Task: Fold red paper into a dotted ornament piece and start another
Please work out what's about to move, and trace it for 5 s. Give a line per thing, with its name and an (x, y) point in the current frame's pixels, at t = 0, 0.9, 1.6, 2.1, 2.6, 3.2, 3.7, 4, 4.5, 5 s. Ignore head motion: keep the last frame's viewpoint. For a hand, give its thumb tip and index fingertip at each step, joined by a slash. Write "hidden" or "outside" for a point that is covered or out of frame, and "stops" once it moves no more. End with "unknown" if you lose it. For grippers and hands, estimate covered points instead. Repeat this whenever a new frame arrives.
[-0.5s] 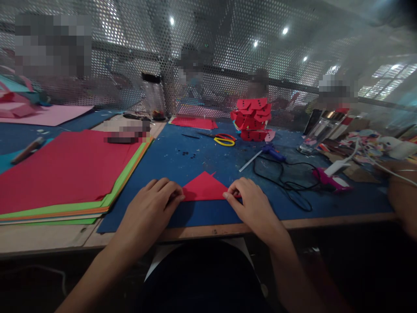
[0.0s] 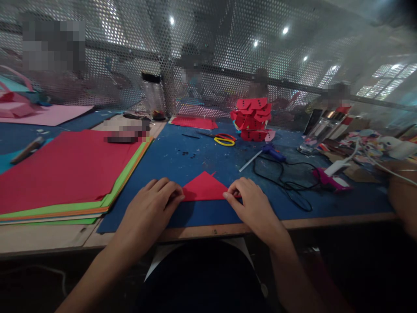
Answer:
left hand: (182, 193)/(180, 197) (182, 193)/(180, 197) (181, 193)/(181, 197) (178, 197)/(189, 202) (204, 224)/(200, 199) (219, 237)/(208, 199) (215, 236)/(209, 197) stops
right hand: (227, 192)/(230, 197) (227, 193)/(230, 197) (229, 192)/(231, 196) (229, 192)/(231, 196) (228, 193)/(231, 196) (228, 193)/(232, 197) (231, 192)/(233, 196) (233, 192)/(235, 196) (237, 193)/(235, 194) (249, 193)/(238, 190)

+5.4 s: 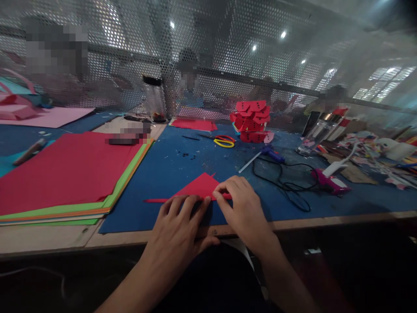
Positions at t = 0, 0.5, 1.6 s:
right hand: (219, 192)/(218, 197) (229, 193)/(225, 192) (241, 194)/(234, 193)

